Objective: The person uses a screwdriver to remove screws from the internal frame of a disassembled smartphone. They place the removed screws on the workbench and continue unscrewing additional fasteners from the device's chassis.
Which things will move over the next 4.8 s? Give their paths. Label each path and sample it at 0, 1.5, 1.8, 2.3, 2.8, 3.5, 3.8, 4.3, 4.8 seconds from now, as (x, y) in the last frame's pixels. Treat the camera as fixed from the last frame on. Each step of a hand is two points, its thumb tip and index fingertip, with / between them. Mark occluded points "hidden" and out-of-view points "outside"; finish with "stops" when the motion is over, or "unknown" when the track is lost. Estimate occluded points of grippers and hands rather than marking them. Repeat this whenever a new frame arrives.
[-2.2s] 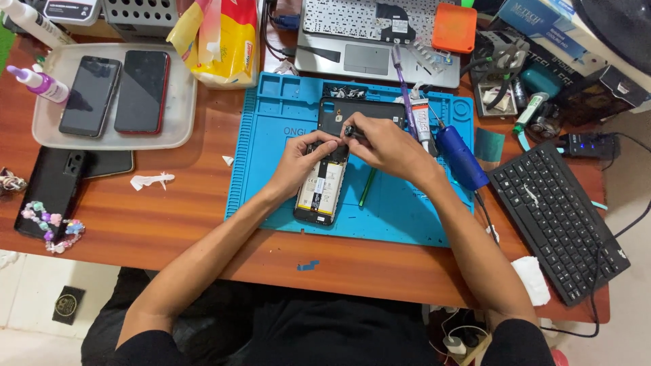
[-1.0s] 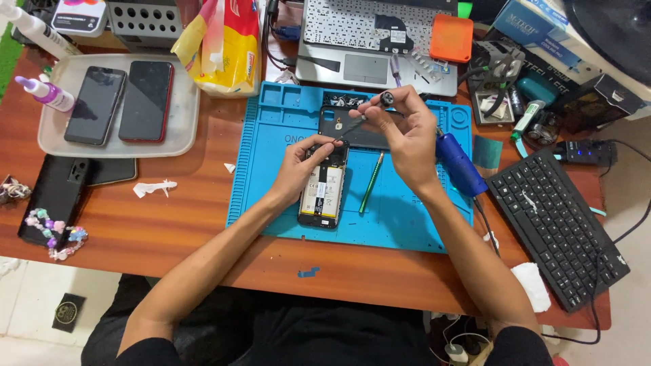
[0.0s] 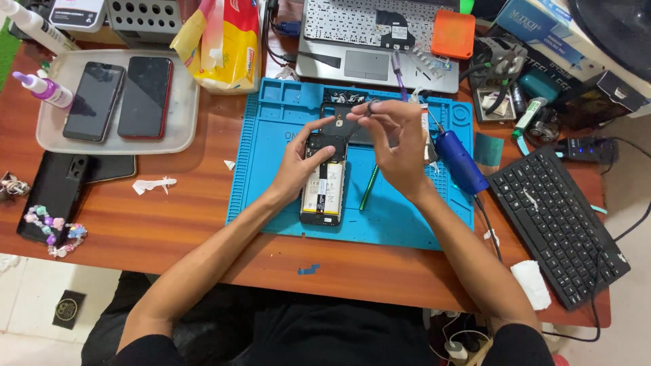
dark precision screwdriver: (360, 122) (353, 123) (354, 125) (354, 129) (349, 131) (349, 131) (347, 130) (344, 129) (352, 126)
left hand: (334, 151)/(333, 116) (331, 151)/(331, 120) (331, 151)/(330, 119) (333, 153)/(329, 119) (334, 147)/(328, 149) (336, 146)/(330, 148) (337, 148)/(331, 150) (335, 146)/(327, 154) (333, 147)/(326, 149)
right hand: (366, 117)/(375, 101) (354, 122)/(357, 113) (360, 120)/(362, 111) (349, 129)/(367, 120) (349, 132)/(353, 123) (341, 133)/(358, 129) (344, 131)/(348, 127) (350, 129)/(353, 119) (361, 120)/(367, 106)

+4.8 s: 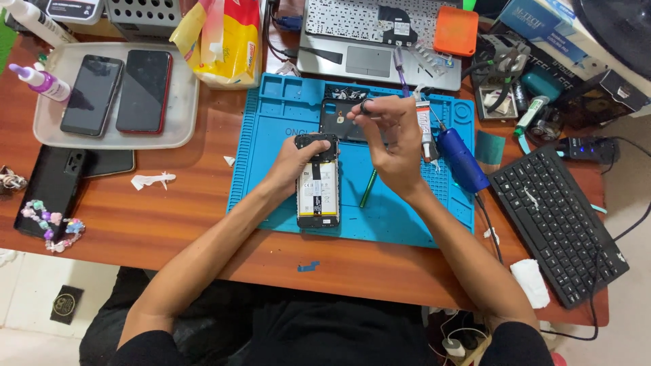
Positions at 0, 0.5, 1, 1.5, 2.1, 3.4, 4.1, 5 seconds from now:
dark precision screwdriver: (354, 122) (341, 137) (342, 142) (342, 143) (343, 142) (366, 113) stops
left hand: (334, 143)/(327, 146) (334, 146)/(331, 145) (336, 153)/(333, 155) (336, 154)/(333, 157) (335, 159)/(338, 139) (337, 145)/(341, 143) (336, 142)/(338, 142) (333, 147)/(339, 134)
right hand: (363, 116)/(369, 103) (344, 146)/(344, 139) (345, 155)/(350, 148) (347, 157)/(350, 150) (346, 155)/(357, 151) (371, 103)/(375, 96) (366, 106)/(372, 99) (367, 106)/(371, 94)

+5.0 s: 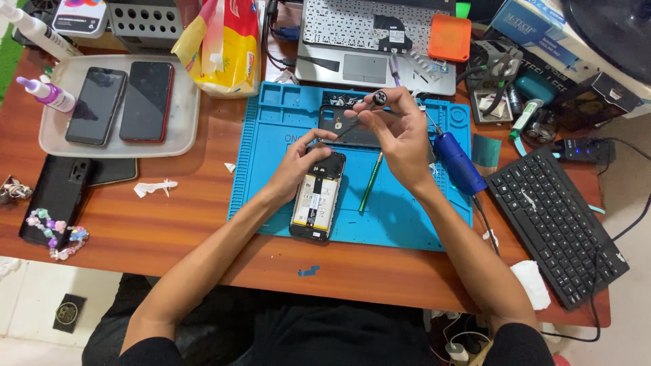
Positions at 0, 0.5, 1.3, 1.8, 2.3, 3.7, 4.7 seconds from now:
dark precision screwdriver: (359, 119) (341, 132) (342, 137) (346, 137) (344, 134) (379, 106) (368, 117)
left hand: (331, 152)/(337, 139) (326, 159)/(332, 134) (325, 158)/(331, 135) (327, 160)/(333, 135) (327, 161)/(332, 136) (336, 164)/(346, 135) (341, 157)/(340, 155)
right hand: (363, 112)/(366, 100) (350, 130)/(354, 111) (342, 136)/(355, 126) (344, 136)/(359, 130) (346, 133)/(355, 126) (385, 91)/(402, 82) (374, 99)/(393, 90)

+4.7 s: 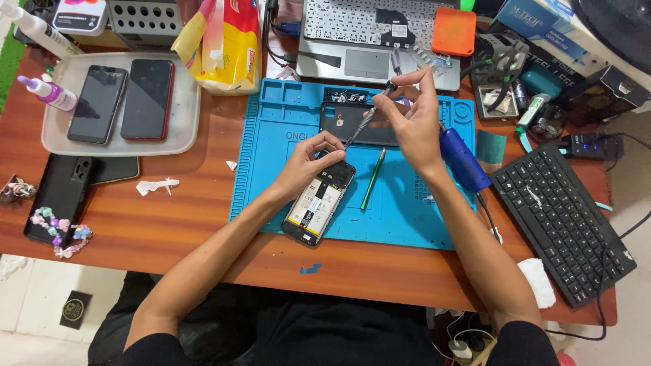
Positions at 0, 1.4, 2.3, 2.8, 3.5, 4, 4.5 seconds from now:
dark precision screwdriver: (370, 114) (365, 117) (339, 138) stops
left hand: (343, 155)/(341, 152) (344, 152)/(342, 151) (337, 179)/(344, 138) stops
right hand: (376, 95)/(395, 86) (375, 100)/(392, 87) (342, 137)/(347, 120) (338, 139)/(342, 126) (335, 141)/(339, 128) (330, 149)/(341, 139) (338, 144)/(348, 140)

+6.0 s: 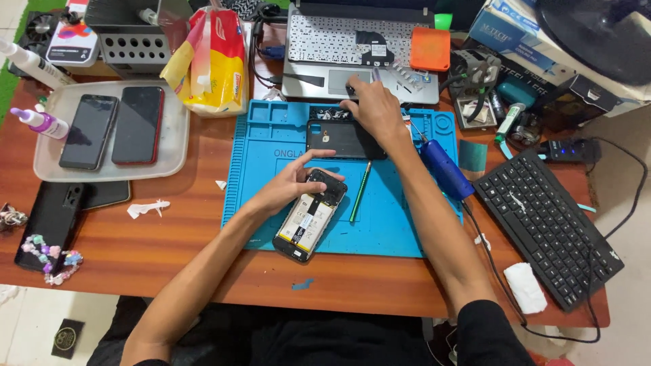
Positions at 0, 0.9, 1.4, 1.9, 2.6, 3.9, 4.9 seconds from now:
dark precision screwdriver: (352, 94) (351, 92) (351, 92) (351, 91) (355, 89) (367, 114) (355, 129)
left hand: (323, 191)/(335, 153) (324, 192)/(336, 153) (325, 192)/(336, 153) (324, 193)/(336, 154) (322, 192)/(333, 155) (336, 209)/(344, 173) (324, 197)/(333, 156)
right hand: (345, 105)/(349, 89) (347, 98)/(349, 86) (347, 98)/(346, 86) (348, 99)/(346, 83) (347, 99)/(352, 74) (367, 104)/(369, 95) (356, 119)/(358, 114)

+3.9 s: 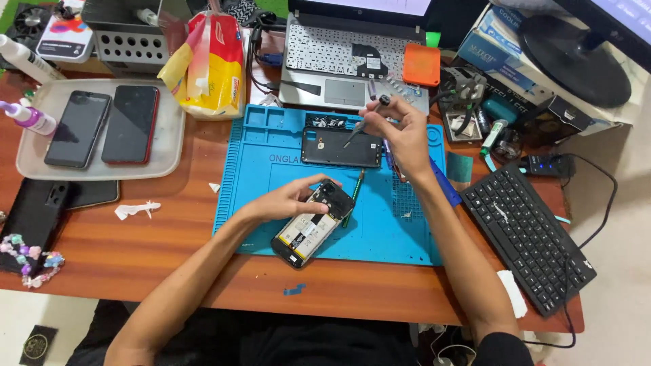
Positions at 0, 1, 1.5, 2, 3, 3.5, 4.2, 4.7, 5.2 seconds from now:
opened smartphone with exposed battery: (312, 224) (300, 217) (305, 216) (305, 215) (310, 205) (309, 201) (305, 198) (316, 201) (316, 198)
dark precision screwdriver: (364, 123) (351, 136) (352, 136) (366, 124) (351, 141) (349, 140) (346, 140) (354, 134) (334, 146)
left hand: (331, 214)/(338, 179) (318, 201)/(328, 162) (322, 203)/(329, 159) (321, 203)/(322, 157) (329, 182)/(332, 179) (326, 176)/(326, 176) (319, 169)/(320, 171) (328, 191)/(319, 142) (327, 195)/(323, 165)
right hand: (364, 113)/(367, 105) (352, 127)/(354, 122) (353, 126)/(355, 121) (367, 113)/(370, 109) (351, 127)/(354, 124) (349, 129)/(353, 125) (347, 131)/(351, 127) (355, 127)/(359, 117) (338, 150)/(339, 135)

